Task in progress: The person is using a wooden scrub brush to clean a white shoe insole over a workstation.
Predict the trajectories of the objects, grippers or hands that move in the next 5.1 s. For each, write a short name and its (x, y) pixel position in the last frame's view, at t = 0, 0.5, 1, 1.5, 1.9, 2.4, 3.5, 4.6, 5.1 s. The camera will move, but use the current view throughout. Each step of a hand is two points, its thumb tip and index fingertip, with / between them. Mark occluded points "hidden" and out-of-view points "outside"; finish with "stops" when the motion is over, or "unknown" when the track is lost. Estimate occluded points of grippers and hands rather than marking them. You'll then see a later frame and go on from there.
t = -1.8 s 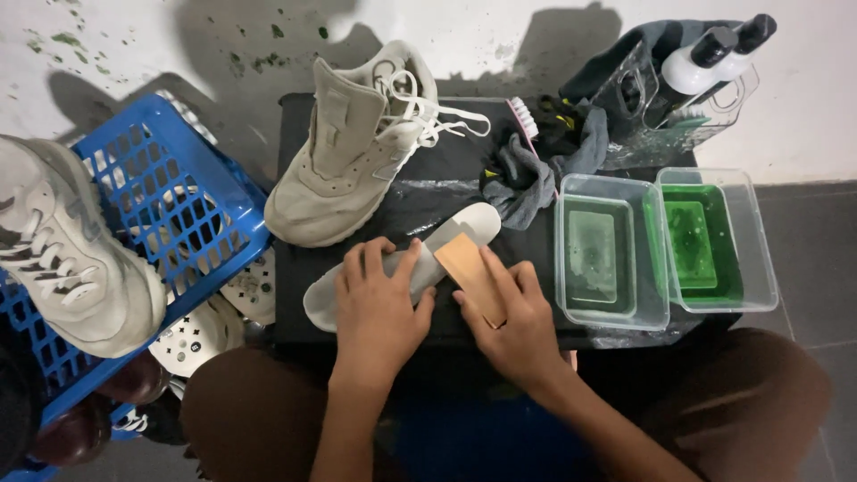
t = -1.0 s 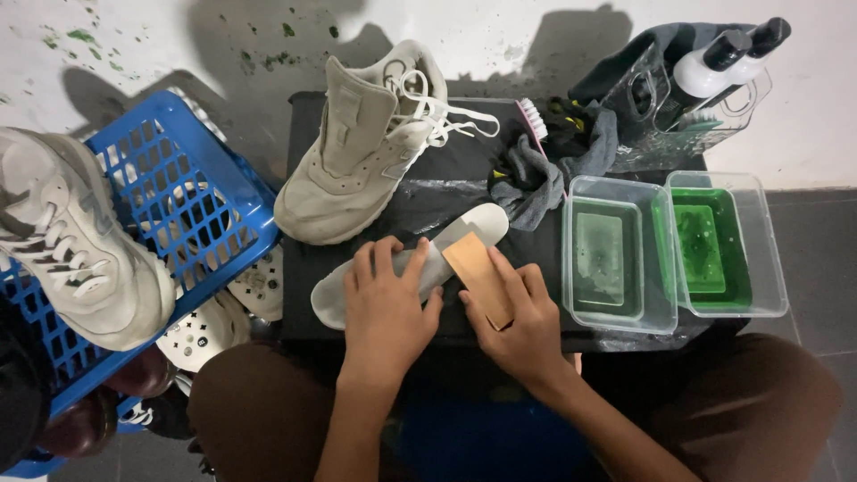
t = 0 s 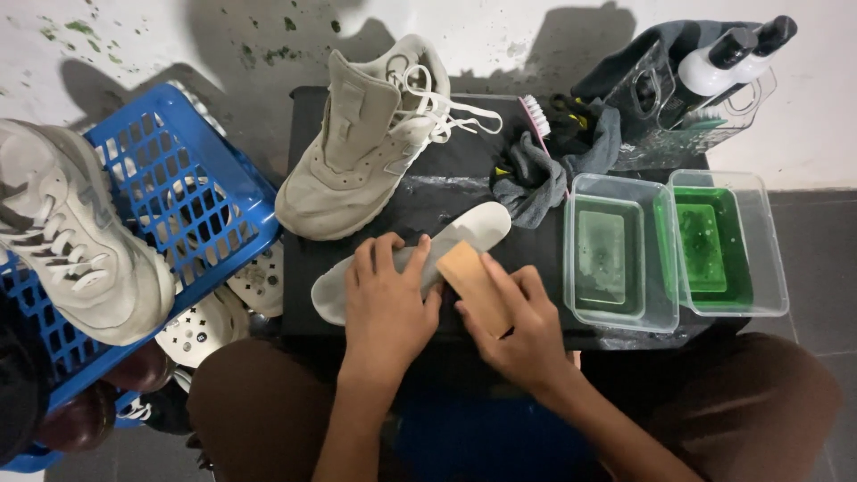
wooden scrub brush: (475, 289) (488, 277) (498, 276) (499, 271) (491, 274) (482, 281) (478, 285) (441, 319) (446, 320)
left hand: (436, 291)/(423, 242) (437, 289)/(422, 242) (447, 287)/(426, 241) (450, 248)/(455, 231) (452, 234)/(454, 221) (450, 230)/(461, 222) (444, 231)/(447, 220) stops
right hand: (466, 300)/(493, 250) (470, 294)/(497, 246) (482, 294)/(514, 241) (481, 286)/(516, 244) (474, 291)/(508, 243) (466, 306)/(499, 253) (461, 312)/(488, 258) (437, 342)/(455, 277) (446, 331)/(470, 270)

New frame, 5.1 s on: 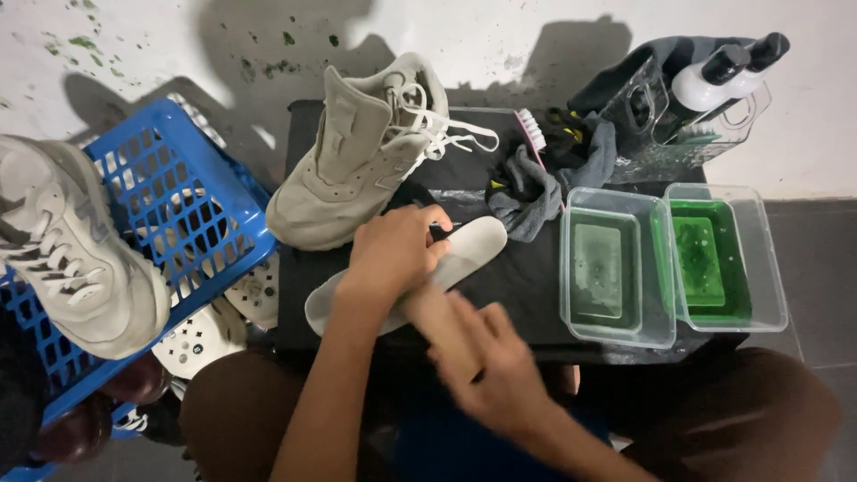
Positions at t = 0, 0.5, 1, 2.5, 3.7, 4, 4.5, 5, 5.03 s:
wooden scrub brush: (443, 332) (456, 318) (447, 319) (469, 298) (478, 290) (482, 288) (477, 294) (492, 285) (488, 288)
right hand: (444, 342)/(468, 281) (448, 336)/(473, 278) (444, 340)/(468, 276) (455, 321)/(482, 264) (460, 315)/(490, 262) (467, 311)/(499, 260) stops

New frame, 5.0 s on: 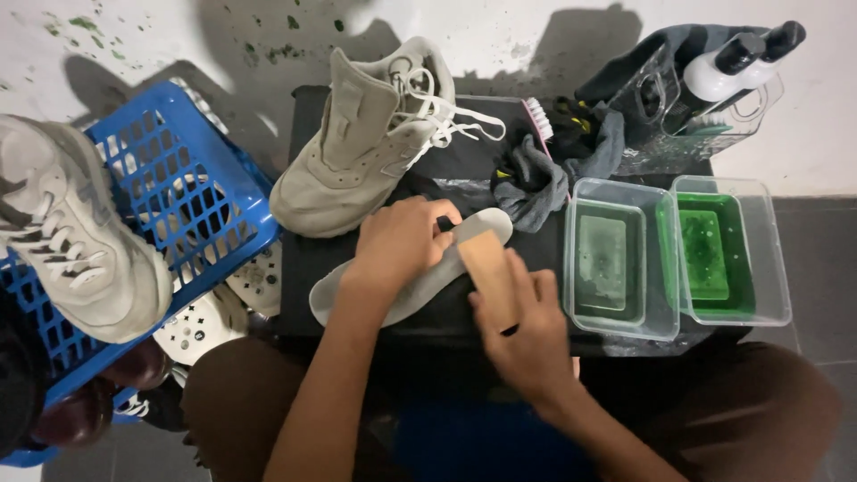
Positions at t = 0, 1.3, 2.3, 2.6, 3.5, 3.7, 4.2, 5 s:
wooden scrub brush: (490, 280) (448, 319) (502, 276) (499, 272) (475, 284) (496, 268) (489, 273) (479, 279)
white shoe insole: (410, 269) (409, 269) (408, 270) (406, 273) (395, 276) stops
left hand: (445, 237)/(455, 228) (445, 238)/(456, 229) (457, 287)/(442, 228) (442, 288)/(430, 248) (436, 290)/(425, 247) (435, 289)/(429, 245) (434, 283)/(431, 242) (426, 282)/(428, 246)
right hand: (469, 305)/(500, 256) (444, 337)/(467, 276) (487, 294)/(524, 247) (483, 291)/(523, 244) (459, 299)/(495, 252) (467, 291)/(504, 246) (478, 290)/(518, 240) (459, 304)/(493, 251)

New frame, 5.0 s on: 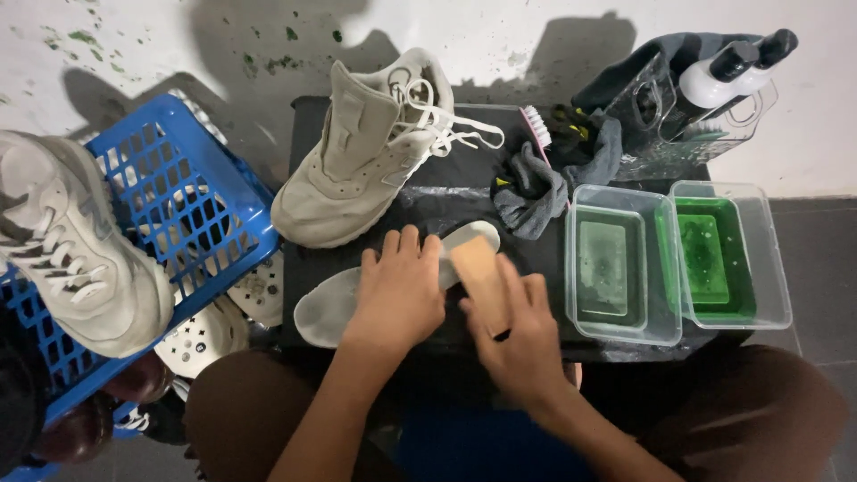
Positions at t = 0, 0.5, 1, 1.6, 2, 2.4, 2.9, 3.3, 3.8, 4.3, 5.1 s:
wooden scrub brush: (482, 285) (477, 283) (471, 296) (477, 291) (481, 288) (489, 275) (473, 276) (482, 270) (490, 273) (731, 225) (752, 227)
white shoe insole: (396, 284) (396, 285) (396, 285) (395, 284) (395, 286) (395, 285) (395, 284) (396, 285) (397, 284) (421, 275) (419, 271)
left hand: (429, 288)/(431, 253) (432, 288)/(430, 252) (430, 291)/(430, 250) (429, 291)/(431, 252) (431, 288)/(432, 249) (434, 291)/(432, 251) (439, 294)/(431, 251) (437, 295)/(432, 250) (457, 298)/(435, 254) (466, 278)/(447, 230) (461, 290)/(432, 246)
right hand: (463, 310)/(495, 257) (467, 305)/(496, 254) (460, 310)/(493, 258) (461, 315)/(494, 260) (472, 303)/(509, 251) (475, 294)/(511, 244) (458, 291)/(492, 244) (472, 284)/(504, 236) (481, 294)/(507, 242) (730, 232)/(774, 206) (736, 228)/(790, 208)

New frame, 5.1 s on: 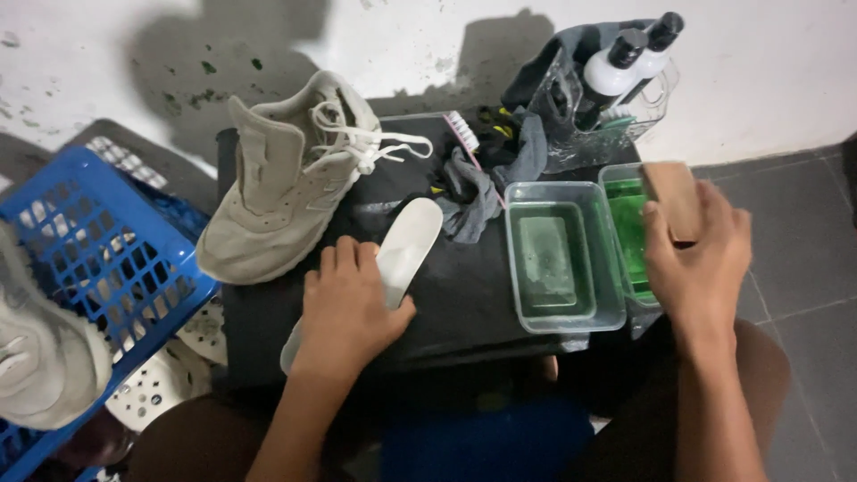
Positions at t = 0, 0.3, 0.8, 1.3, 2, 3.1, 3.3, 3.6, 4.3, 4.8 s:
wooden scrub brush: (674, 204) (555, 244) (441, 267) (414, 283) (419, 280) (436, 263) (411, 289) (409, 286) (419, 280) (413, 291)
left hand: (409, 299)/(375, 258) (410, 302)/(383, 259) (393, 312)/(386, 275) (388, 318)/(372, 256) (390, 317)/(367, 254) (386, 317)/(363, 251) (386, 314)/(364, 254) (385, 314)/(363, 253) (390, 314)/(370, 256) (381, 311)/(379, 257)
right hand: (657, 206)/(706, 180) (511, 279)/(542, 224) (426, 288)/(454, 240) (404, 301)/(432, 256) (415, 295)/(437, 245) (415, 292)/(436, 244) (407, 301)/(428, 251) (405, 303)/(428, 254) (412, 301)/(435, 247) (405, 318)/(426, 259)

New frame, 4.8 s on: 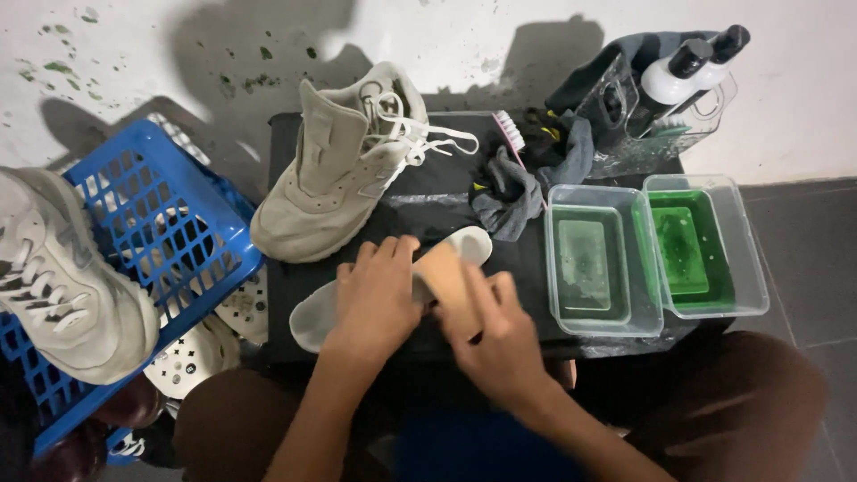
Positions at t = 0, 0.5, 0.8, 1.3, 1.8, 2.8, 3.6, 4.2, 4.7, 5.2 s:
wooden scrub brush: (450, 289) (474, 270) (475, 268) (457, 289) (463, 290) (468, 288) (472, 283) (468, 281) (453, 293) (468, 277)
right hand: (440, 315)/(464, 259) (451, 297)/(479, 251) (453, 295)/(482, 248) (453, 302)/(478, 251) (451, 309)/(475, 259) (459, 304)/(490, 252) (452, 307)/(481, 259) stops

